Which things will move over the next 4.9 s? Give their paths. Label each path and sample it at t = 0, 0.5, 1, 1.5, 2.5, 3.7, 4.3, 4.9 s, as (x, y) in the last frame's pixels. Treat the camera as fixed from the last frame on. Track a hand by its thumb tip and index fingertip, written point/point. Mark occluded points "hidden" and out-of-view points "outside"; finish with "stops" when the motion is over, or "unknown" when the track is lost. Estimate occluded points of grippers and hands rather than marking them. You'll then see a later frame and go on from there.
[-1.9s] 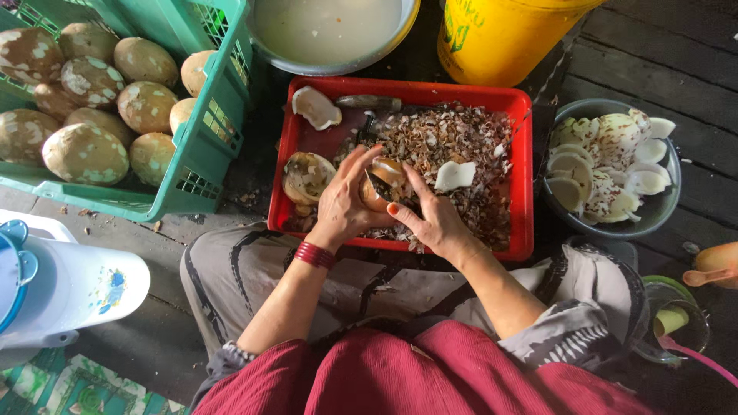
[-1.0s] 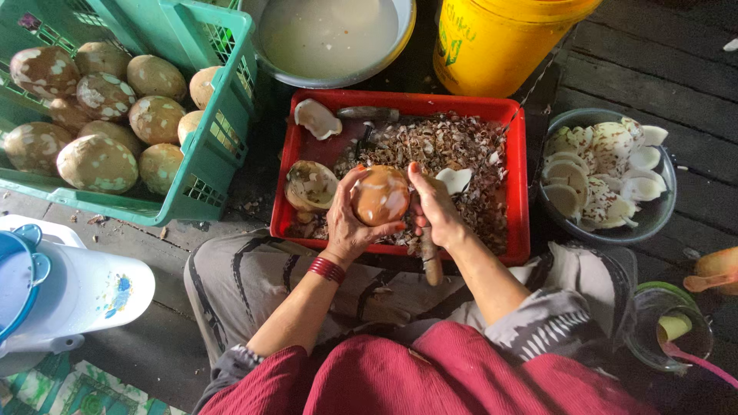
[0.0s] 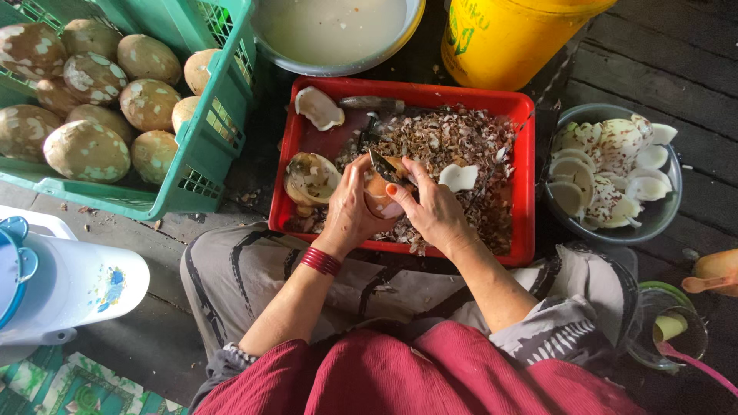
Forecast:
wooden-handled paring knife: (395, 178) (441, 234) (389, 199) (416, 194) (391, 198) (403, 180) (390, 177) (434, 229)
left hand: (396, 216)/(370, 155) (401, 217)/(359, 160) (400, 214)/(375, 150) (397, 214)/(375, 150) (398, 219)/(375, 152) (396, 217)/(374, 154) (399, 215)/(371, 156) (400, 224)/(355, 159)
right hand: (392, 188)/(406, 160) (416, 172)/(406, 176) (387, 211)/(407, 163) (403, 176)/(405, 172) (389, 211)/(405, 163) (396, 175)/(410, 170) (390, 184)/(407, 170) (421, 170)/(412, 200)

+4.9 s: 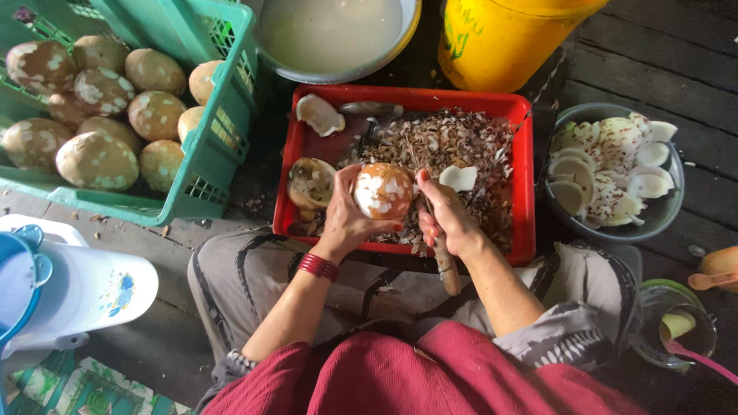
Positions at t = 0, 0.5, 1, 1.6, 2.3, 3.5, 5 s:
wooden-handled paring knife: (436, 231) (389, 200) (382, 193) (386, 201) (386, 176) (444, 234) (392, 199)
left hand: (402, 226)/(356, 163) (396, 224)/(375, 161) (400, 217)/(372, 162) (403, 208)/(371, 155) (396, 193)/(365, 156) (404, 227)/(373, 158) (400, 204)/(378, 152)
right hand: (421, 172)/(413, 202) (391, 214)/(417, 167) (385, 205)/(409, 166) (387, 208)/(409, 159) (381, 184)/(401, 153) (415, 181)/(417, 170) (387, 205)/(412, 167)

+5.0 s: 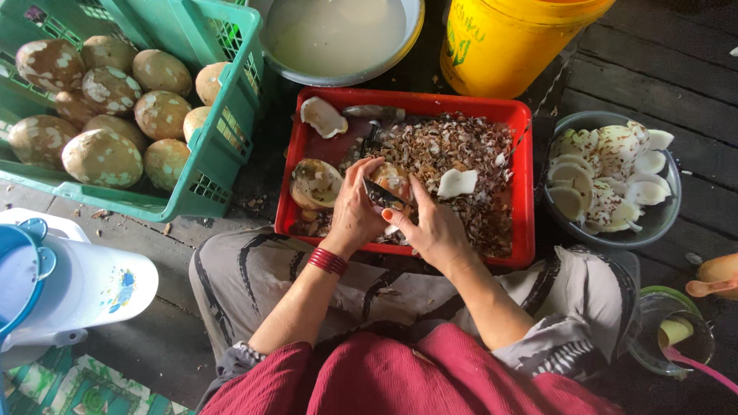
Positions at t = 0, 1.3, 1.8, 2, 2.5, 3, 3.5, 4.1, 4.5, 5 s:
wooden-handled paring knife: (393, 202) (408, 187) (393, 197) (394, 189) (430, 231) (390, 190) (389, 188) (396, 197) (408, 182) (395, 176)
left hand: (401, 207)/(380, 155) (394, 226)/(369, 155) (398, 223)/(376, 159) (398, 221)/(375, 159) (401, 226)/(383, 163) (400, 218)/(372, 160) (401, 216)/(376, 160) (406, 225)/(380, 158) stops
right hand: (388, 206)/(414, 170) (399, 197)/(415, 162) (386, 205)/(407, 164) (389, 203)/(408, 168) (415, 167)/(411, 177) (385, 208)/(412, 168) (390, 198)/(411, 172) (391, 204)/(419, 164) (397, 185)/(415, 166) (397, 182)/(414, 180)

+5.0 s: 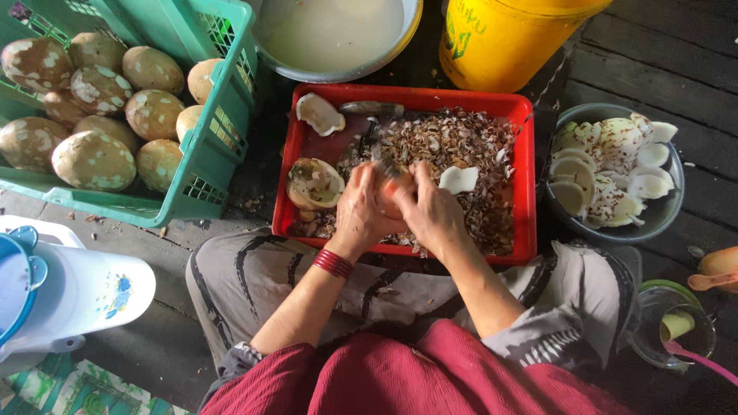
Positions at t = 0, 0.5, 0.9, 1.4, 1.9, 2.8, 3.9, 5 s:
wooden-handled paring knife: (394, 173) (396, 192) (411, 178) (392, 190) (437, 227) (386, 191) (386, 184) (396, 176)
right hand: (397, 179)/(413, 177) (389, 201)/(415, 161) (407, 175)/(412, 178) (391, 199)/(414, 161) (417, 158)/(411, 174) (386, 205)/(409, 164) (387, 192)/(409, 166) (394, 186)/(411, 169)

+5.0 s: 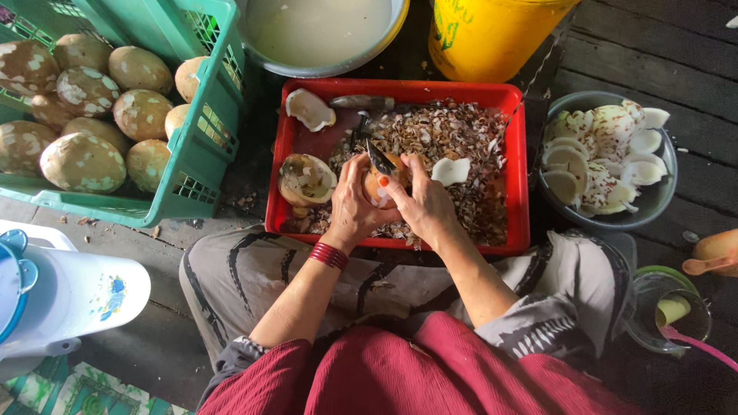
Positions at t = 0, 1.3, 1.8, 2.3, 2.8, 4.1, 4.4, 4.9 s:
wooden-handled paring knife: (389, 169) (386, 199) (406, 160) (410, 182) (387, 190) (393, 187) (394, 185) (432, 233)
left hand: (400, 207)/(369, 154) (392, 211)/(366, 148) (395, 217)/(376, 157) (396, 214)/(359, 150) (395, 213)/(366, 153) (400, 218)/(368, 152) (397, 211)/(367, 154) (397, 221)/(356, 150)
right hand: (387, 180)/(404, 162) (382, 211)/(409, 162) (403, 160)/(411, 171) (399, 186)/(411, 158) (384, 199)/(410, 163) (390, 199)/(409, 160) (388, 188)/(408, 159) (408, 177)/(400, 178)

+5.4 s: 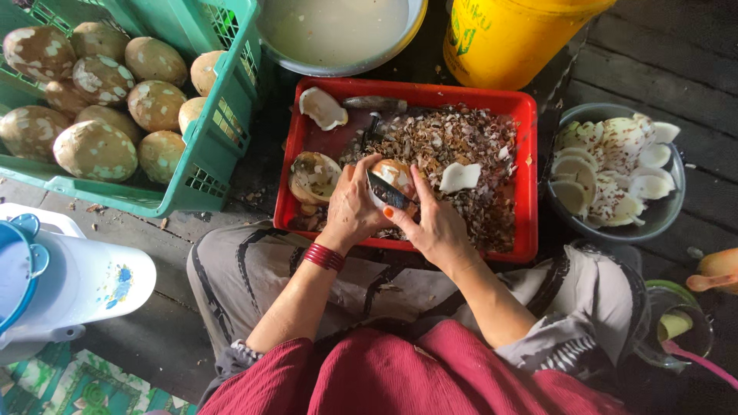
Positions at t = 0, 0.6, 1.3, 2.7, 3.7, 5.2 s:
wooden-handled paring knife: (395, 198) (435, 234) (391, 204) (441, 239) (388, 181) (436, 233)
left hand: (402, 214)/(377, 156) (400, 227)/(383, 154) (399, 208)/(374, 158) (400, 233)/(375, 160) (408, 208)/(371, 155) (405, 215)/(378, 157)
right hand: (391, 208)/(418, 164) (424, 171)/(416, 199) (386, 217)/(418, 166) (420, 174)/(411, 191) (392, 194)/(412, 160) (419, 159)/(409, 172)

